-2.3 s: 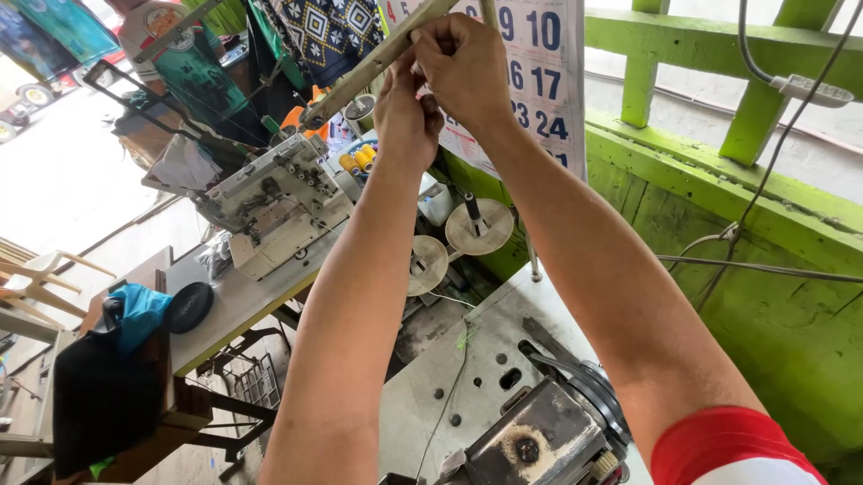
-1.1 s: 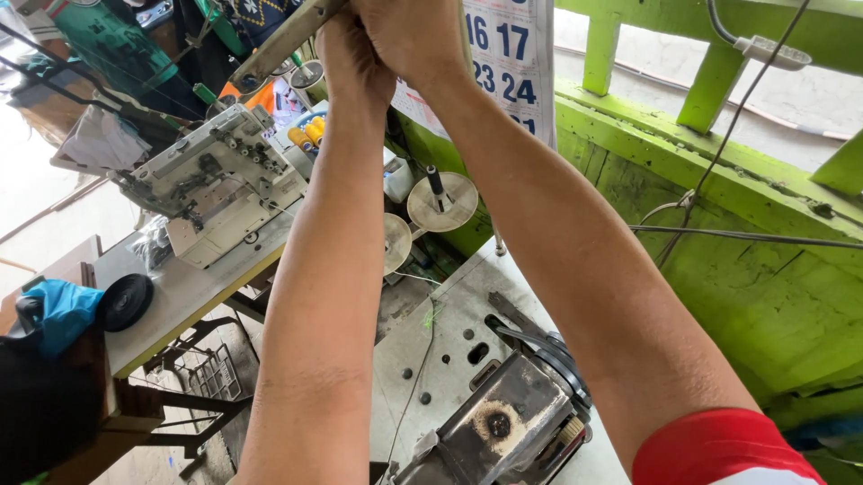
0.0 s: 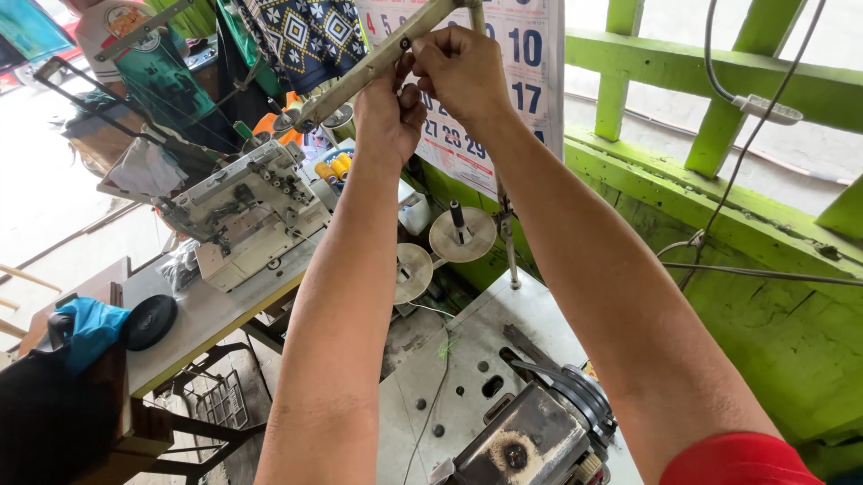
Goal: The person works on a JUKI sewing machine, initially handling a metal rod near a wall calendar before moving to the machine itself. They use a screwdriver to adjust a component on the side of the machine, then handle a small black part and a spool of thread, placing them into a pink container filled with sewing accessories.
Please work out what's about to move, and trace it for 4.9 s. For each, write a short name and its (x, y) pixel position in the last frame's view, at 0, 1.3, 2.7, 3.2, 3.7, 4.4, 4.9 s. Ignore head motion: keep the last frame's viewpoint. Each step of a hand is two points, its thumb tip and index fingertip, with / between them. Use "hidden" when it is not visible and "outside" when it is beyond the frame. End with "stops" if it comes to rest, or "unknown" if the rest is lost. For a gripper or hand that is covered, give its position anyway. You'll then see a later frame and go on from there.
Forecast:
left hand: (396, 52)/(401, 57) (390, 68)/(399, 61) (401, 45)/(405, 59) (411, 44)/(403, 61) (400, 52)/(398, 60) (408, 170)/(405, 196) (453, 447)/(470, 446)

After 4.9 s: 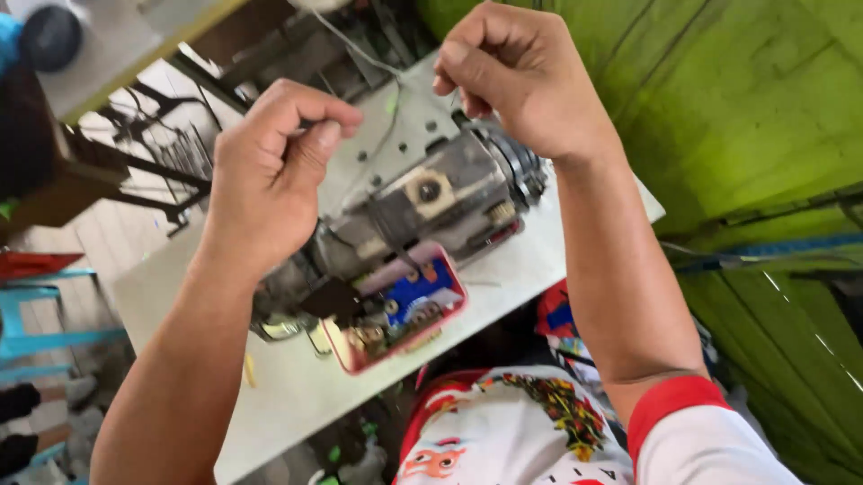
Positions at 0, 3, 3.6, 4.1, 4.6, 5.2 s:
thin metal screwdriver: hidden hidden hidden (600, 225) (610, 222) (619, 220)
left hand: (331, 120)/(352, 122) (342, 305)/(343, 299) (483, 338)/(487, 336) (427, 350)/(445, 334) (413, 421)/(417, 391) (585, 260)/(600, 251)
right hand: (451, 55)/(443, 76) (561, 355)/(563, 360) (486, 319)/(476, 311) (567, 235)/(556, 239) (594, 149)/(609, 162) (571, 260)/(566, 195)

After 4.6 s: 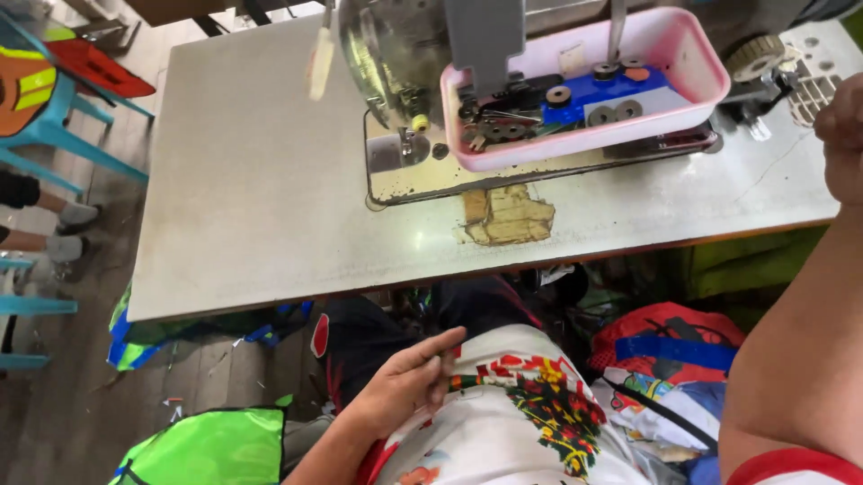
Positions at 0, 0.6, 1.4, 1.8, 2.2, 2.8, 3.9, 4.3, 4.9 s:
small metal bobbin: hidden outside (857, 166) (844, 148) outside (802, 184) (789, 173) (851, 186) outside
left hand: (440, 364)/(457, 333) outside outside (854, 172)/outside outside (816, 207)/(824, 186) (793, 191)/(812, 154) (828, 204)/(855, 158) (842, 191)/outside
right hand: (854, 103)/outside (837, 183)/(837, 111) outside outside outside outside outside/(861, 208) (822, 207)/(799, 189) (842, 199)/(820, 200)

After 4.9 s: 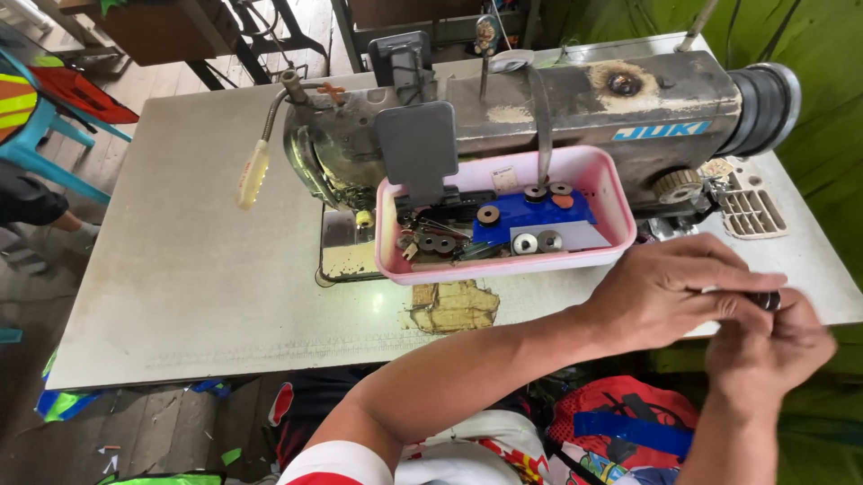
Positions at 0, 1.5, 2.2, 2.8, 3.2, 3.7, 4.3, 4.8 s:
small metal bobbin: (765, 300) (690, 287) (696, 303) (669, 285) (687, 279) (661, 305) (673, 276) (708, 263)
thin metal screwdriver: hidden hidden hidden (709, 303) (787, 345) (729, 350) (771, 326) (757, 289)
left hand: (748, 311)/(772, 276) (691, 297)/(690, 279) (696, 316)/(703, 295) (669, 298)/(666, 271) (692, 291)/(683, 265) (670, 310)/(666, 290) (670, 282)/(673, 272) (707, 257)/(708, 249)
right hand: (755, 310)/(740, 305) (689, 317)/(675, 328) (710, 330)/(691, 277) (647, 315)/(645, 313) (710, 308)/(693, 313) (675, 321)/(668, 335) (789, 349)/(745, 313) (752, 281)/(744, 277)

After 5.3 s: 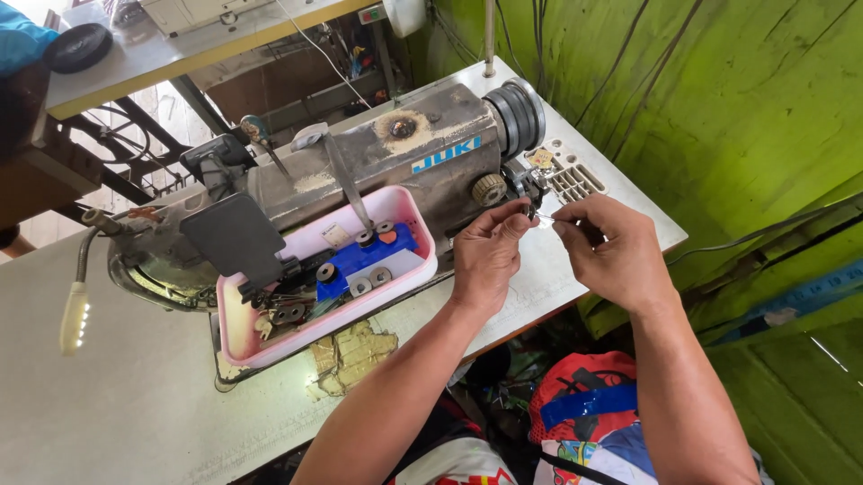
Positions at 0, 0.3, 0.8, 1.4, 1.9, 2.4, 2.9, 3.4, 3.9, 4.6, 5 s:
small metal bobbin: (530, 210) (523, 209) (530, 213) (519, 170) (521, 152) stops
thin metal screwdriver: (557, 220) (553, 218) (555, 218) (530, 161) (529, 153) (518, 152) stops
left hand: (528, 212)/(525, 199) (509, 205)/(526, 200) (520, 212)/(526, 201) (528, 191)/(519, 179) (509, 219)/(524, 224) (507, 233)/(515, 233) (510, 242)/(513, 251) (511, 245)/(517, 254) (510, 245)/(519, 231) (518, 243)/(524, 218) (524, 248)/(521, 208)
right hand: (565, 225)/(557, 215) (562, 221)/(555, 212) (555, 216)/(546, 211) (536, 152)/(530, 161) (537, 142)/(527, 150) stops

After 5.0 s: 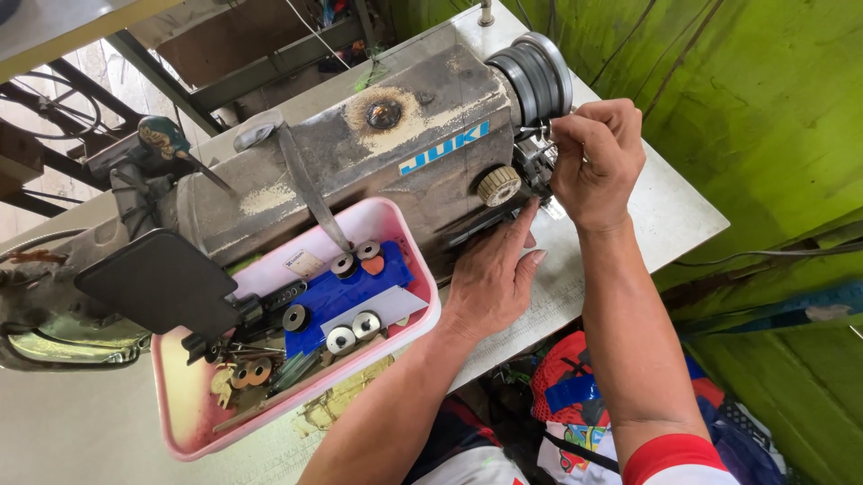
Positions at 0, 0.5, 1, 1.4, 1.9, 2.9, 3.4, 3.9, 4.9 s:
left hand: (541, 250)/(538, 201) (533, 244)/(533, 200) (543, 253)/(546, 207) (540, 250)/(543, 225) (537, 250)/(537, 218) (541, 260)/(538, 255) (541, 263)/(537, 261) (540, 266)/(534, 266) (540, 265)/(530, 266)

